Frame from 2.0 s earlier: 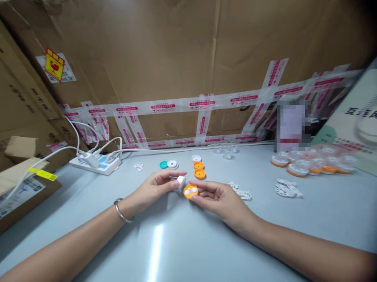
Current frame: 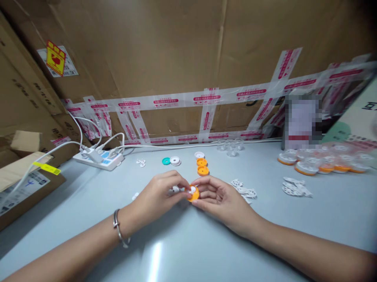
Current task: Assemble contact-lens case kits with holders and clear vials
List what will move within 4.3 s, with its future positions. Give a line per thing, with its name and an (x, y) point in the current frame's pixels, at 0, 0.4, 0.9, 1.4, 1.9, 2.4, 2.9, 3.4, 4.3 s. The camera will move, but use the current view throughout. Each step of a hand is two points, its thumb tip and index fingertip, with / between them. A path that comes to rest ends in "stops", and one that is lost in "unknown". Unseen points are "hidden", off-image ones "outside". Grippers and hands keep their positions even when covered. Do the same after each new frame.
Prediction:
orange case lid: (193, 194) (193, 191) (194, 189) (194, 187) (198, 188) (198, 188) (198, 191) (199, 195) hidden
white round inner cap: (177, 189) (175, 194) (174, 192) (173, 190) (189, 187) (191, 185) (192, 190) (193, 195) (180, 188)
left hand: (189, 192)/(191, 193) (186, 193)/(190, 194) (184, 196)/(194, 197) (175, 196)/(183, 186) (190, 198)/(192, 181) (190, 195)/(194, 181) (191, 201)/(196, 186) (193, 205)/(198, 190) (179, 194)/(188, 184)
right hand: (191, 202)/(192, 187) (191, 200)/(191, 186) (193, 197)/(193, 182) (193, 194)/(195, 181) (193, 198)/(201, 188) (194, 199)/(197, 189) (194, 202)/(195, 188) (198, 205)/(199, 191) (264, 161)/(269, 168)

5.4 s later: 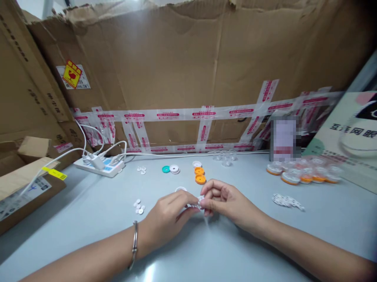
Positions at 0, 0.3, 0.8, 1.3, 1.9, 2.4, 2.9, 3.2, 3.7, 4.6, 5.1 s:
white lens basket: (226, 204) (226, 204) (225, 198) (206, 198) (200, 204) (200, 205) (203, 207) (203, 207) (202, 203) (200, 200) (200, 199)
white lens basket: (220, 192) (220, 192) (220, 192) hidden hidden hidden hidden hidden hidden (218, 188) (209, 187)
left hand: (197, 209)/(201, 206) (191, 204)/(195, 204) (190, 204)/(195, 205) (195, 210)/(196, 206) (192, 212)/(198, 215) (191, 214)/(199, 216) (191, 217)/(205, 220) (192, 217)/(204, 218) (196, 210)/(196, 207) (193, 206)/(194, 204) (193, 205)/(194, 205)
right hand: (199, 199)/(203, 195) (229, 204)/(226, 197) (226, 201)/(226, 203) (206, 200)/(202, 194) (199, 209)/(193, 200) (199, 209)/(195, 201) (199, 213)/(198, 197) (200, 213)/(203, 203) (200, 208)/(198, 201) (217, 188)/(217, 186) (208, 190)/(209, 189)

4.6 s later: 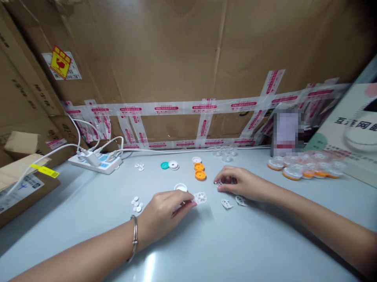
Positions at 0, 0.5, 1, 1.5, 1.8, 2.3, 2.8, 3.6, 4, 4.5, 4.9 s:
white round inner cap: (181, 187) (181, 187) (181, 187) (181, 187) (181, 187) (181, 187) (181, 187) (181, 187) (181, 187) (181, 187) (185, 197)
white lens holder stem: (199, 198) (199, 198) (198, 201) (199, 199) (198, 199) (199, 201) (199, 203) (199, 202) (202, 198) (206, 184) (199, 188)
white lens basket: (219, 185) (211, 185) (202, 199) (202, 194) (205, 190) (201, 197) (202, 201) (204, 197) (205, 195) (209, 181) (201, 186)
left hand: (193, 204)/(194, 202) (193, 203)/(194, 202) (193, 204)/(195, 205) (194, 204)/(193, 205) (193, 204)/(193, 205) (195, 205)/(196, 207) (193, 204)/(195, 206) (195, 201)/(194, 207) (200, 201)/(196, 205) (190, 194)/(186, 185) (190, 204)/(190, 196)
right hand: (218, 185)/(218, 182) (209, 188)/(210, 186) (200, 206)/(195, 199) (207, 198)/(205, 198) (205, 191)/(205, 187) (202, 192)/(195, 195) (202, 205)/(195, 199) (211, 212)/(198, 204) (205, 202)/(203, 190) (205, 185)/(209, 180) (201, 191)/(198, 184)

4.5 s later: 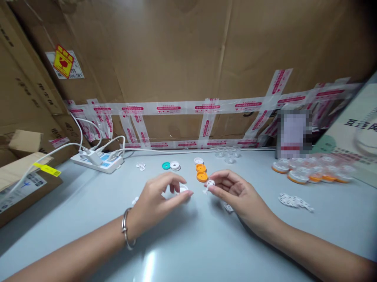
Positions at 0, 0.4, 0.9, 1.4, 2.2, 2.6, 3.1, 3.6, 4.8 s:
orange case lid: hidden hidden hidden hidden hidden hidden (198, 203) (201, 211) hidden
white round inner cap: (183, 190) (186, 200) (191, 205) (191, 206) (193, 205) (188, 196) (192, 198) (198, 206) (199, 208)
white lens holder stem: (209, 186) (201, 191) (196, 202) (195, 202) (194, 200) (187, 190) (190, 188) (197, 194) hidden
white lens basket: (211, 184) (203, 189) hidden hidden hidden (187, 188) (190, 186) (197, 192) hidden
clear plastic vial: (230, 160) (230, 160) (230, 160) (230, 160) (230, 160) (230, 160) (229, 161) (197, 192) (199, 195)
left hand: (191, 197)/(187, 187) (191, 206)/(192, 198) (198, 215)/(195, 200) (197, 214)/(194, 196) (198, 214)/(198, 198) (194, 205)/(189, 190) (200, 205)/(193, 190) (203, 214)/(195, 187) (205, 215)/(196, 191)
right hand: (207, 188)/(211, 182) (203, 194)/(199, 187) (201, 204)/(189, 200) (196, 205)/(193, 206) (196, 199)/(189, 199) (235, 152)/(234, 149) (227, 157)/(229, 155) (200, 189)/(196, 184) (197, 196)/(201, 195)

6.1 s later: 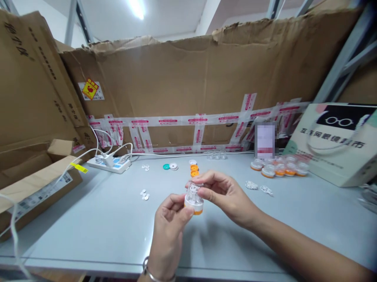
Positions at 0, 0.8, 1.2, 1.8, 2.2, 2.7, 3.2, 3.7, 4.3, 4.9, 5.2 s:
orange case lid: (195, 211) (199, 244) (198, 251) hidden hidden hidden (204, 240) (206, 242) (210, 244) (210, 242) (208, 241)
white round inner cap: (194, 204) (198, 236) (199, 242) (208, 225) (209, 228) (210, 229) (205, 233) (207, 228) (209, 236) (210, 234) (208, 233)
white lens holder stem: (193, 192) (198, 222) (200, 229) hidden hidden hidden hidden hidden (209, 222) stops
white lens basket: (193, 190) (198, 220) (200, 228) hidden hidden hidden hidden hidden (209, 220) stops
clear plastic vial: (194, 191) (199, 231) (200, 234) (203, 217) (207, 222) (204, 221) (206, 225) (205, 219) (209, 226) (210, 222) (209, 222)
left hand: (193, 206)/(188, 200) (193, 233)/(187, 206) (197, 229)/(210, 213) (209, 218)/(205, 213) (208, 216)/(205, 206) (209, 224)/(207, 211) (206, 223)/(210, 212) (211, 217)/(203, 206) (205, 216)/(216, 210) (203, 208)/(204, 191) (203, 209)/(203, 189)
right hand: (196, 192)/(196, 187) (202, 238)/(191, 224) (197, 251)/(188, 231) (201, 232)/(196, 213) (203, 236)/(197, 211) (201, 240)/(199, 213) (202, 237)/(194, 218) (202, 231)/(197, 209) (216, 231)/(201, 229) (214, 233)/(201, 226) (213, 231)/(200, 222)

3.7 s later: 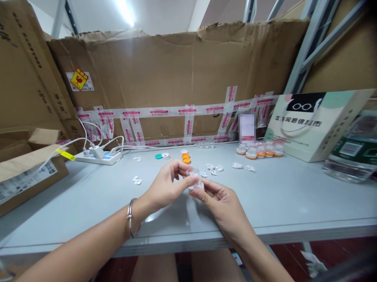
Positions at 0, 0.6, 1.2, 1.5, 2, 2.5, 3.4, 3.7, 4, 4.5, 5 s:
orange case lid: (195, 196) (198, 195) (198, 193) (196, 193) (243, 162) (238, 158) (233, 154) stops
white round inner cap: (196, 187) (197, 190) (198, 188) (196, 188) (246, 158) (240, 155) (234, 151) stops
clear plastic vial: (194, 177) (197, 178) (198, 175) (197, 176) (252, 153) (244, 151) (235, 148) (235, 148) (235, 148) (235, 148) hidden
left hand: (199, 177)/(193, 172) (193, 171)/(203, 169) (191, 168)/(193, 159) (192, 171)/(192, 159) (184, 164)/(188, 165) (185, 168)/(186, 172) (188, 189)/(190, 190) (151, 145)/(152, 148) (140, 154)/(141, 150) (160, 166)/(162, 164) (175, 176)/(178, 172)
right hand: (191, 188)/(187, 175) (203, 183)/(190, 186) (201, 184)/(190, 184) (201, 184)/(189, 182) (245, 161)/(242, 159) unknown

